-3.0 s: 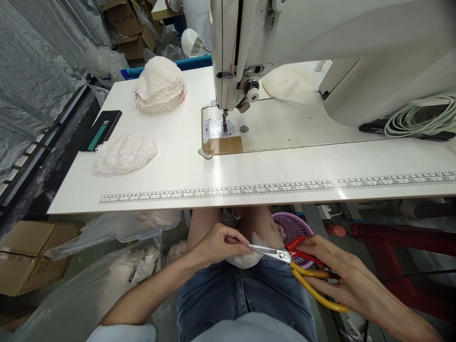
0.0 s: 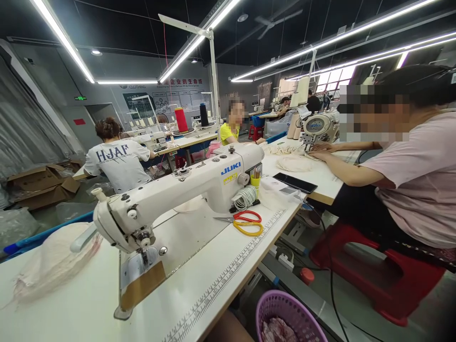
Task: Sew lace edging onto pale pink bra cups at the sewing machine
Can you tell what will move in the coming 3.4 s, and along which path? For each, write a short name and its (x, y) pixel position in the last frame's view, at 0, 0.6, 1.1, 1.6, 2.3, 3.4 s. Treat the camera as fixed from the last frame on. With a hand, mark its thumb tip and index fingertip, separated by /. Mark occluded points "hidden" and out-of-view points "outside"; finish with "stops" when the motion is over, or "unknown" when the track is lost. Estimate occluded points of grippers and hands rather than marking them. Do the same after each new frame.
pale pink bra cup: (57, 252) hidden hidden outside (70, 241) (59, 248)

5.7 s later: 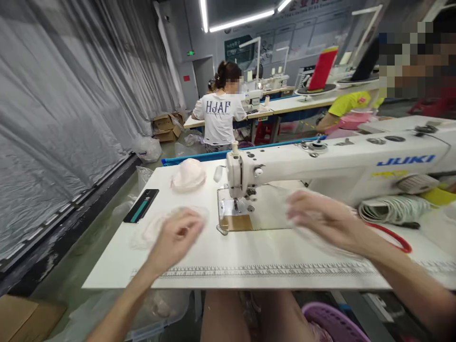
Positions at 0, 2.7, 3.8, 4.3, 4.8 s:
pale pink lace piece: (190, 220) (229, 236) stops
pale pink lace piece: (313, 228) (280, 237) stops
sheer mesh cup lining: hidden (298, 201) (414, 261) outside (292, 332)
left hand: (201, 229)/(203, 232) (285, 206)/(293, 197) (386, 237)/(376, 250) (369, 337)/outside (294, 293)/(291, 306)
right hand: (284, 228)/(273, 225) (316, 194)/(306, 197) outside outside/(344, 288) (315, 306)/(325, 309)

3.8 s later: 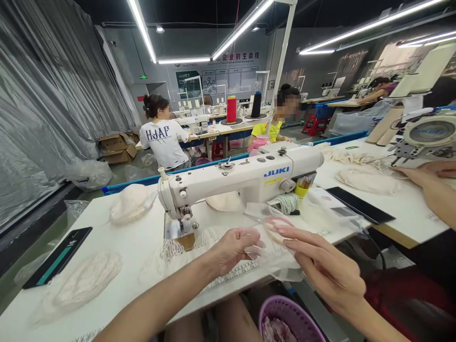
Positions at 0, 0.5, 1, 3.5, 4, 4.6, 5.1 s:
sheer mesh cup lining: (271, 242) outside (210, 341) hidden hidden hidden hidden
sheer mesh cup lining: hidden hidden hidden hidden (225, 206) (243, 226) (228, 279)
left hand: (259, 229)/(264, 239) (259, 313)/(266, 323) (213, 300)/(212, 314) (209, 248)/(219, 238) (215, 215)/(223, 208) (222, 206)/(234, 213) (226, 262)/(230, 263)
right hand: (295, 249)/(282, 245) (252, 326)/(244, 279) (228, 305)/(237, 303) (221, 200)/(217, 196) (226, 196)/(222, 199) (248, 206)/(250, 209) (223, 269)/(219, 255)

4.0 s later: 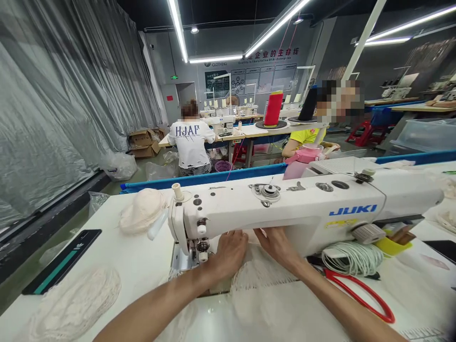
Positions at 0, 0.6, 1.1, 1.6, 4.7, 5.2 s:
sheer mesh cup lining: (252, 239) (295, 308) outside hidden (448, 285) (443, 296)
left hand: (238, 249)/(248, 239) (259, 264)/(276, 274) outside outside unknown
right hand: (256, 227)/(249, 227) (306, 272)/(305, 273) outside unknown

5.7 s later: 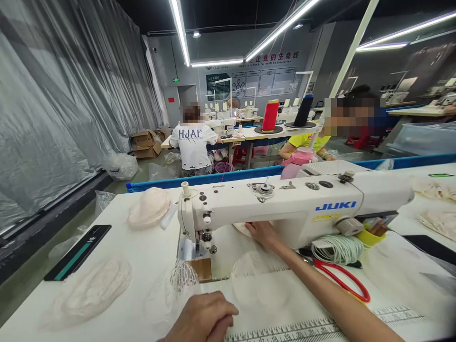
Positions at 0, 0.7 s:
sheer mesh cup lining: (244, 229) (265, 252)
left hand: (230, 314)/(240, 319) (244, 238)/(250, 233)
right hand: (245, 225)/(246, 221) (286, 239)/(284, 247)

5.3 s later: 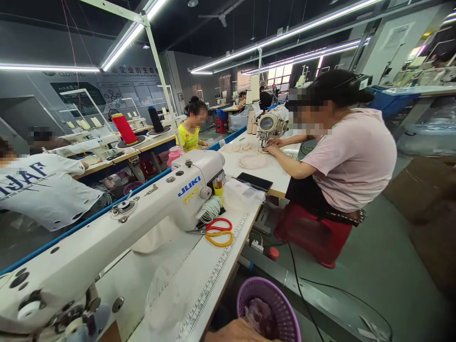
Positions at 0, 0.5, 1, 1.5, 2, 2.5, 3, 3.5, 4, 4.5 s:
pale pink lace piece: hidden outside outside outside outside outside outside outside (86, 341) (87, 339)

